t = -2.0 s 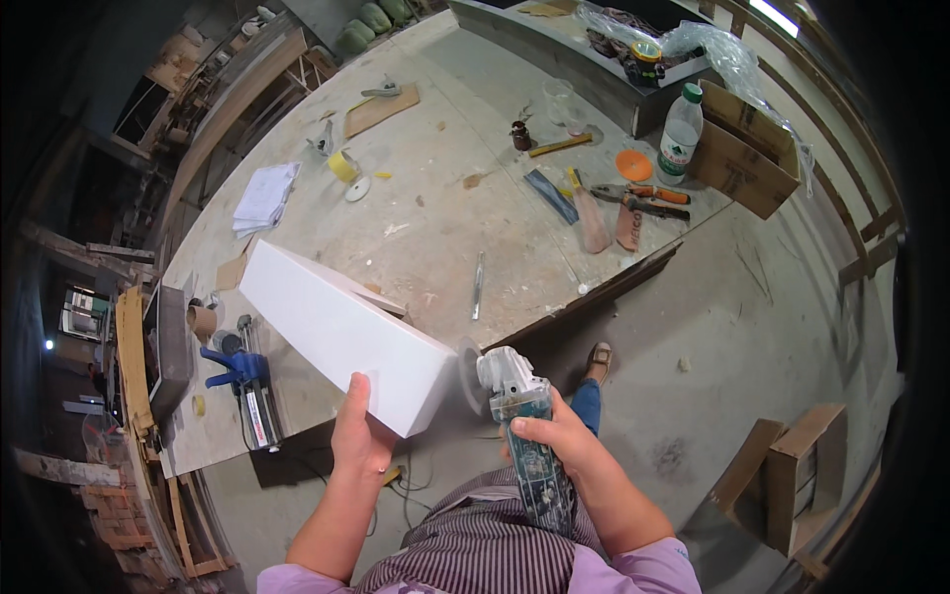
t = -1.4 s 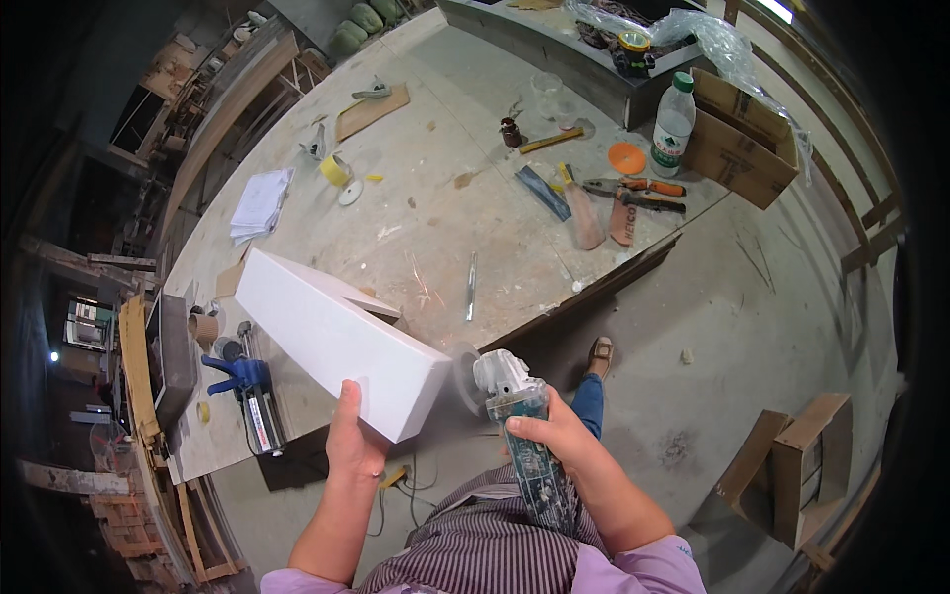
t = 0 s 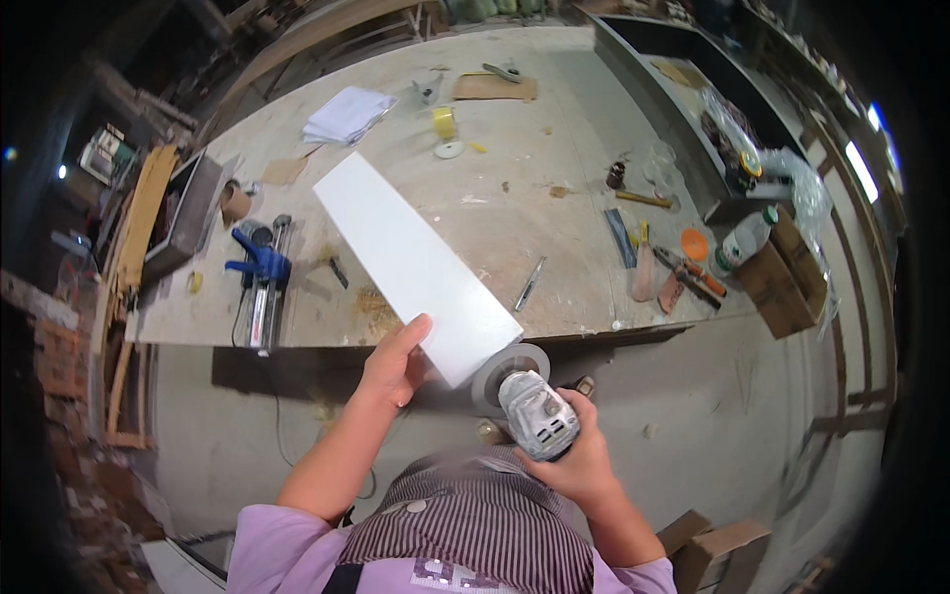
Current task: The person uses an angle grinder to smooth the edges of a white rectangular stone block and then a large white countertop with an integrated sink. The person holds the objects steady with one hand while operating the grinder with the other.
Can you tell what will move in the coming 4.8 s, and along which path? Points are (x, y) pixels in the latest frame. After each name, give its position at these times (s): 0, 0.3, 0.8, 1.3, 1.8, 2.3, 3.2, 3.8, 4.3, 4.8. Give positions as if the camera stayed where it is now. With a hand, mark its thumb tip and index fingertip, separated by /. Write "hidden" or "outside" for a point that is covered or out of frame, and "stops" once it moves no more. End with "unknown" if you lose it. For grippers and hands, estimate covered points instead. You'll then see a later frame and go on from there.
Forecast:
white stone block: (413, 267) (416, 262) (413, 264) (417, 264) (417, 263) (416, 262) (415, 265) (417, 267) (415, 264) (436, 236)
angle grinder: (537, 416) (533, 416) (599, 373) (543, 404) (542, 414) (596, 368) (581, 377) (591, 369) (635, 394) (644, 369)
left hand: (423, 317)/(438, 312) (431, 313)/(450, 311) (432, 314)/(450, 311) (434, 315)/(452, 313) (431, 316)/(450, 313) (432, 319)/(449, 312) (431, 319)/(447, 311) (425, 319)/(443, 313) (414, 288)/(429, 283) (469, 238)/(482, 224)
right hand: (522, 455)/(565, 391) (520, 456)/(561, 392) (564, 399)/(623, 353) (523, 445)/(574, 385) (528, 454)/(574, 390) (566, 399)/(625, 354) (556, 410)/(610, 360) (563, 401)/(618, 354) (611, 420)/(661, 377) (623, 384)/(660, 349)

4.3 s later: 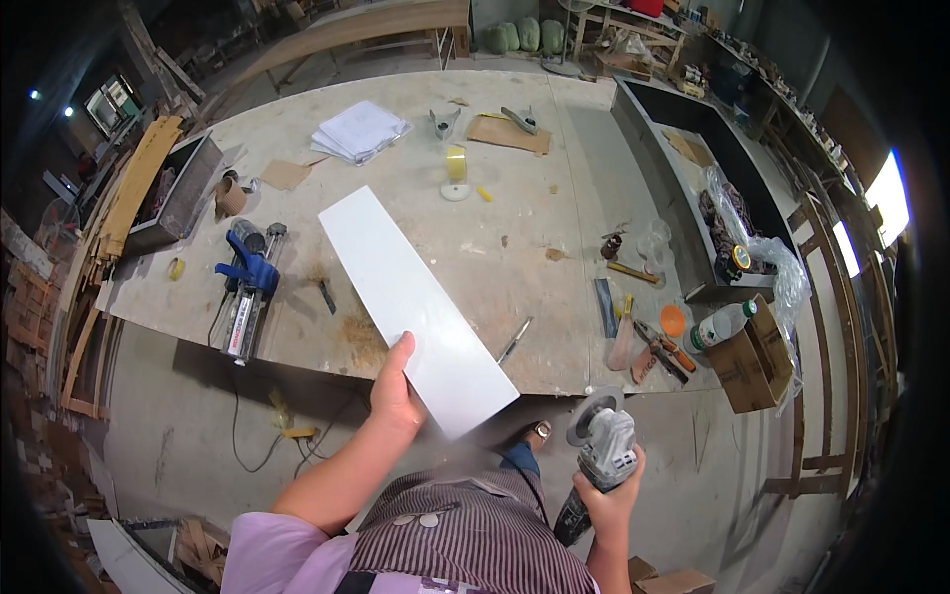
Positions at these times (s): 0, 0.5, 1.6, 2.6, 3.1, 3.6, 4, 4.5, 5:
white stone block: (413, 309) (439, 287) (446, 290) (428, 281) (428, 282) (428, 280) (425, 282) (445, 271) (413, 274)
angle grinder: (600, 456) (611, 434) (529, 400) (531, 397) (533, 395) (526, 393) (531, 390) (609, 399) (485, 387)
left hand: (410, 334)/(422, 328) (472, 296)/(484, 282) (359, 273)/(354, 245) (345, 270)/(343, 242) (345, 269)/(343, 242) (344, 268)/(344, 242) (344, 270)/(342, 242) (360, 323)/(347, 255) (342, 310)/(322, 284)
right hand: (576, 477)/(626, 443) (591, 446)/(628, 417) (541, 378)/(542, 370) (539, 377)/(539, 370) (543, 371)/(540, 370) (535, 371)/(534, 367) (538, 371)/(540, 361) (613, 390)/(618, 376) (469, 424)/(509, 364)

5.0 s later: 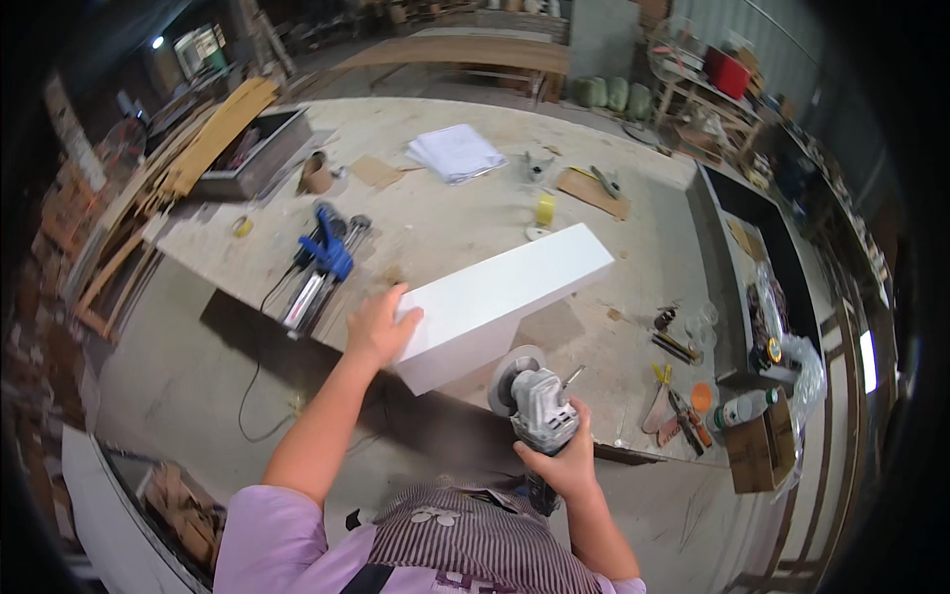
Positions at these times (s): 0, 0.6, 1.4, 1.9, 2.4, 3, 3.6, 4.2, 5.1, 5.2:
angle grinder: (540, 416) (461, 401) (486, 384) (468, 394) (561, 348) (478, 392) (590, 340) (498, 377) (638, 318) (631, 325)
left hand: (421, 314)/(405, 286) (403, 309)/(410, 298) (407, 309)/(414, 299) (406, 309)/(413, 299) (404, 308)/(412, 300) (402, 310)/(410, 302) (397, 314)/(396, 302) (399, 318)/(401, 295) (393, 324)/(395, 300) (393, 324)/(393, 301)
right hand: (518, 445)/(565, 400) (456, 434)/(485, 381) (468, 414)/(515, 371) (452, 428)/(497, 382) (536, 362)/(589, 338) (459, 422)/(509, 378) (566, 354)/(615, 325) (494, 412)/(529, 363) (617, 324)/(657, 309) (612, 331)/(652, 312)

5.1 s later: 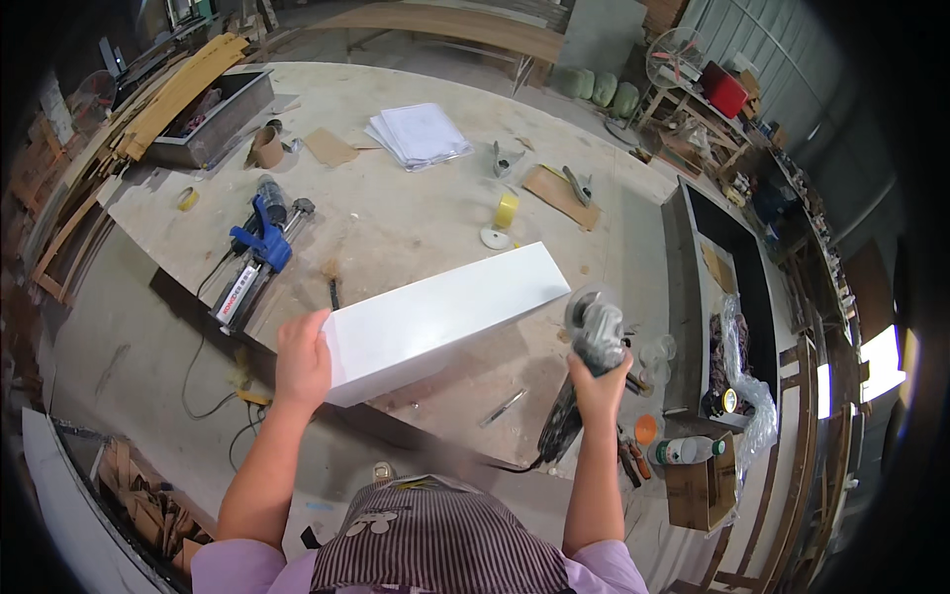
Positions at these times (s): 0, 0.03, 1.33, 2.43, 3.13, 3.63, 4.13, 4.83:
angle grinder: (591, 353) (582, 361) (592, 348) (586, 341) (557, 353) (472, 378) (565, 348) (457, 385)
right hand: (567, 359)/(613, 345) (560, 367)/(607, 348) (576, 348)/(619, 340) (566, 346)/(609, 337) (536, 364)/(581, 347) (475, 425)/(505, 373) (546, 355)/(589, 344) (461, 428)/(490, 378)

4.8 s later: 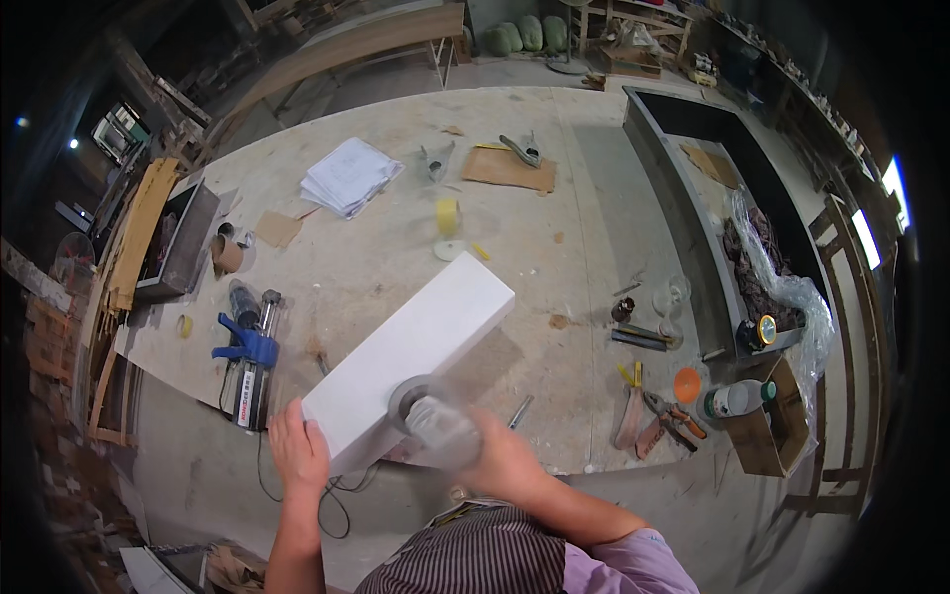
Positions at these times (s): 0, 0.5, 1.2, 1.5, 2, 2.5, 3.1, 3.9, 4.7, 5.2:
white stone block: (404, 359) (407, 363) (347, 354) (347, 353) (340, 371) (347, 386) (351, 391) (357, 396) hidden hidden
angle grinder: (439, 428) (581, 342) (579, 414) (544, 419) (536, 443) (478, 518) (397, 523) stops
left hand: (312, 427)/(296, 401) (337, 437)/(302, 396) (349, 433)/(292, 398) (374, 420)/(307, 388) (374, 417)/(350, 370) (389, 393)/(397, 362) (379, 386)/(388, 360) (375, 384)/(384, 361) unknown
right hand: (457, 468)/(471, 409) (558, 349)/(606, 324) (557, 438)/(603, 386) (529, 450)/(565, 387) (519, 473)/(551, 411) (490, 509)/(492, 492) (385, 520)/(413, 499) stops

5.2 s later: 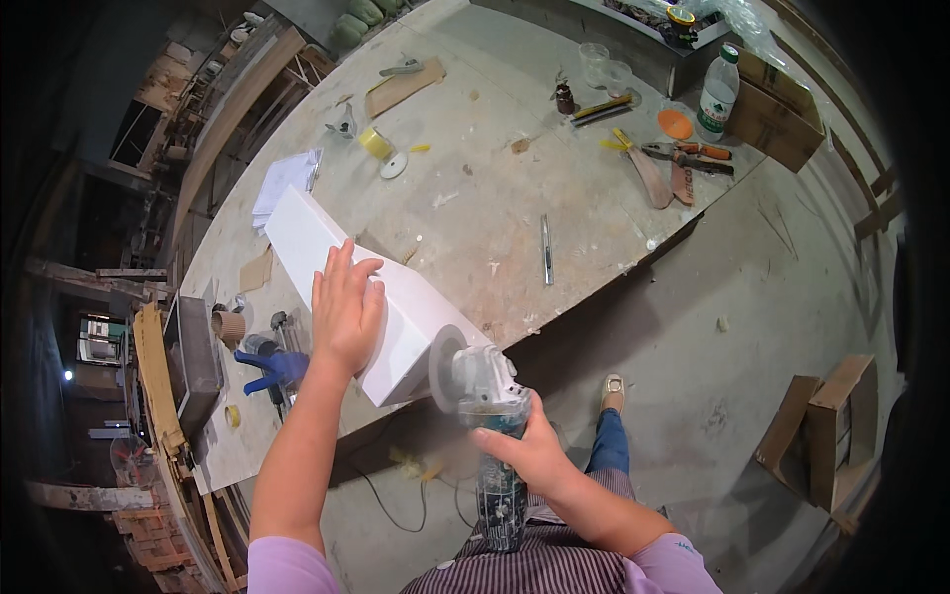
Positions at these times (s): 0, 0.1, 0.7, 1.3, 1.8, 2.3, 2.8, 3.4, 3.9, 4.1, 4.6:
white stone block: hidden hidden (366, 297) (344, 299) (332, 303) (332, 303) (341, 287) (362, 265) stops
angle grinder: (494, 425) (494, 427) (509, 428) (572, 440) (556, 471) (554, 487) (661, 443) (501, 413) (454, 404) stops
right hand: (474, 432)/(498, 392) (472, 429)/(498, 396) (491, 413)/(516, 398) (562, 433)/(583, 401) (548, 469)/(561, 428) (568, 482)/(568, 435) (689, 426)/(687, 391) (507, 392)/(522, 375) (450, 389)/(469, 371) (457, 381)/(473, 370) (454, 381)/(470, 372)

